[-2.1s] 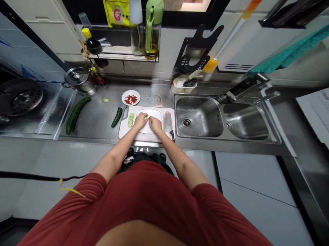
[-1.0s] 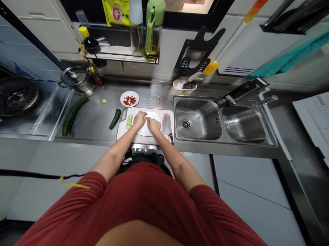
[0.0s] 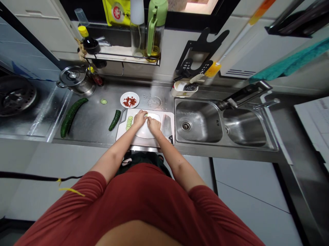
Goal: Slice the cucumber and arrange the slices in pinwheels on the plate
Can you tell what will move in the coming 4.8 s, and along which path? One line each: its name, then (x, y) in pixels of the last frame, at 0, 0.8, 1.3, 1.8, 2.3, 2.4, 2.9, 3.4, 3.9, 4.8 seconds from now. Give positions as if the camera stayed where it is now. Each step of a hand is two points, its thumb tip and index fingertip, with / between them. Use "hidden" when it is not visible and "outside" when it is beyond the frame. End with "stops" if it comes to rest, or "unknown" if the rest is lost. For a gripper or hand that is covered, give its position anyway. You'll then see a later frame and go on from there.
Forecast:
left hand: (147, 117)/(148, 114) (146, 117)/(147, 114) (147, 117)/(147, 114) (147, 116)/(147, 114) (146, 116)/(147, 114) (146, 116)/(147, 114) (145, 118)/(145, 116) (130, 125)/(129, 122) (127, 130)/(125, 128) (128, 130)/(127, 129)
right hand: (149, 120)/(148, 119) (149, 121)/(149, 120) (149, 121)/(149, 120) (149, 121)/(148, 120) (149, 120)/(148, 119) (149, 120)/(148, 118) (148, 121)/(149, 120) (151, 132)/(149, 130) (155, 135)/(153, 134) (156, 137)/(154, 135)

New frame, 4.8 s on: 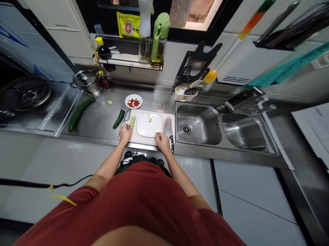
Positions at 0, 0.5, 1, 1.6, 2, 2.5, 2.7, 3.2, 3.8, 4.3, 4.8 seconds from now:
thin cucumber slice: (132, 126) (135, 122) (146, 118) (150, 118) (150, 119) (151, 119) (151, 119) (149, 119) (149, 119) (150, 116) (150, 116)
left hand: (131, 128)/(130, 127) (137, 123)/(134, 121) (147, 120)/(144, 117) (147, 116)/(149, 119) (149, 114)/(152, 119) (149, 119)/(149, 114) (149, 120)/(148, 113) (151, 120)/(148, 113) (148, 119)/(147, 115) stops
right hand: (157, 135)/(156, 134) (157, 133)/(155, 132) (151, 116)/(150, 115) (153, 114)/(153, 117) (153, 115)/(153, 117) (154, 117)/(153, 119) (153, 117)/(153, 119) (150, 119)/(152, 120) (153, 118)/(153, 119) stops

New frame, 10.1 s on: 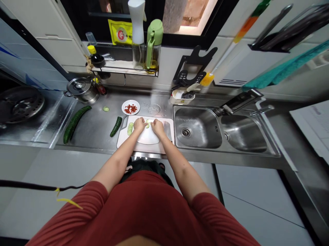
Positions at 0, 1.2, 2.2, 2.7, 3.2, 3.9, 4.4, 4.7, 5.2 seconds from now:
thin cucumber slice: hidden (130, 132) (130, 131) (136, 126) (146, 126) (150, 128) (151, 128) (153, 129) (154, 131)
left hand: (147, 124)/(144, 123) (128, 133)/(126, 132) (129, 132)/(128, 133) (138, 125)/(136, 124) (145, 127)/(144, 124) (151, 130)/(149, 126) (148, 123)/(151, 127) (153, 126)/(154, 126) (153, 127)/(152, 123)
right hand: (152, 123)/(153, 123) (154, 137)/(154, 138) (158, 137)/(157, 138) (155, 132)/(155, 132) (149, 126)/(148, 121) (152, 126)/(153, 128) (154, 126)/(154, 128) (156, 128)/(156, 129) (156, 129)/(157, 131)

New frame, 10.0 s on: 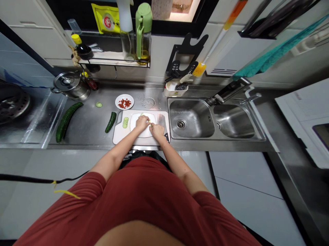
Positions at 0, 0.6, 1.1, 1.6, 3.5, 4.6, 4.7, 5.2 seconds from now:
thin cucumber slice: hidden hidden hidden (125, 126) (125, 123) (141, 121) stops
left hand: (150, 123)/(149, 121) (149, 123)/(149, 122) (149, 123)/(149, 121) (145, 123)/(146, 122) (127, 123)/(126, 122) (139, 120)/(139, 119) (138, 118)/(139, 118) (137, 113)/(142, 120)
right hand: (151, 127)/(152, 126) (151, 127)/(152, 126) (151, 126)/(152, 125) (153, 126)/(154, 126) (153, 131)/(152, 130) (143, 118)/(143, 121) stops

